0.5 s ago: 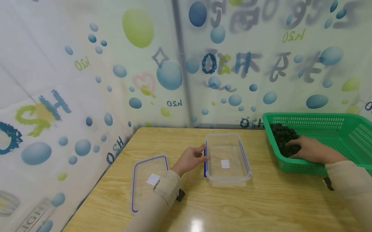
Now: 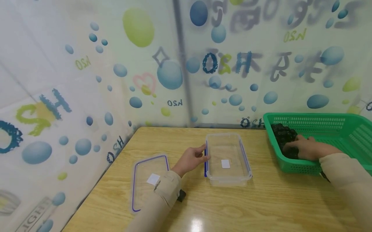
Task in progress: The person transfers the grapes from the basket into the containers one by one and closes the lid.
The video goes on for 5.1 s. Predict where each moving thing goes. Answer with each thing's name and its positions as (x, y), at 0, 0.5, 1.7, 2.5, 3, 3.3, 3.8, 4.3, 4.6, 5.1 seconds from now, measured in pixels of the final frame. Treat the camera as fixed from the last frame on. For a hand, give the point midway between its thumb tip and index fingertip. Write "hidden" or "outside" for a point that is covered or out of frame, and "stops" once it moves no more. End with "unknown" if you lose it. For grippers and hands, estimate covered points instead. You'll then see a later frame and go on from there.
bunch of dark grapes: (289, 148) (290, 149) (249, 124) (222, 140) (223, 144) (221, 149) stops

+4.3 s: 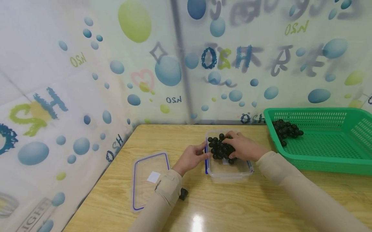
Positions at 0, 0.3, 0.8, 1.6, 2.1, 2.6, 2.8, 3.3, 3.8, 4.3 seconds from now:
bunch of dark grapes: (286, 130) (286, 130) (286, 130) (286, 130) (286, 134) (285, 137) (286, 136) (291, 125) (275, 110) (248, 127)
right hand: (222, 150) (222, 150) (222, 149) (278, 124) unknown

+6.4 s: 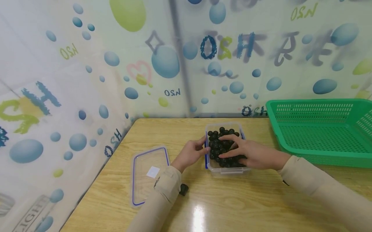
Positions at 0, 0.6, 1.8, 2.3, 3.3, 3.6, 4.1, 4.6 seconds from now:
clear lid with blue trim: (152, 174) (152, 174) (152, 174) (152, 174) (152, 174) (152, 174) (152, 175) (158, 162)
left hand: (206, 142) (206, 142) (206, 142) (206, 142) (161, 141) (122, 164) (128, 173) (135, 157)
right hand: (226, 159) (221, 158) (217, 161) (220, 161) (200, 146) (167, 159) (168, 168) (177, 155)

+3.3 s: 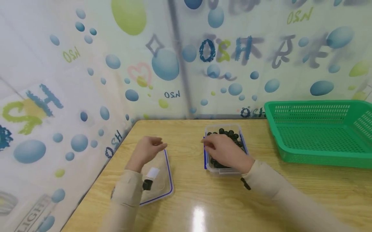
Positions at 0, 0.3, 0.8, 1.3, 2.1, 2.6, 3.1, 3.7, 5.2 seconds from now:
clear lid with blue trim: (155, 176) (155, 176) (152, 176) (158, 163) (226, 138) (227, 137) (230, 111) (227, 131) (227, 143)
left hand: (161, 142) (122, 164) (128, 173) (135, 158) (199, 134) (200, 131) (198, 115) (204, 128) (206, 142)
right hand: (199, 147) (167, 159) (168, 169) (176, 156) (242, 130) (242, 127) (248, 104) (242, 125) (240, 138)

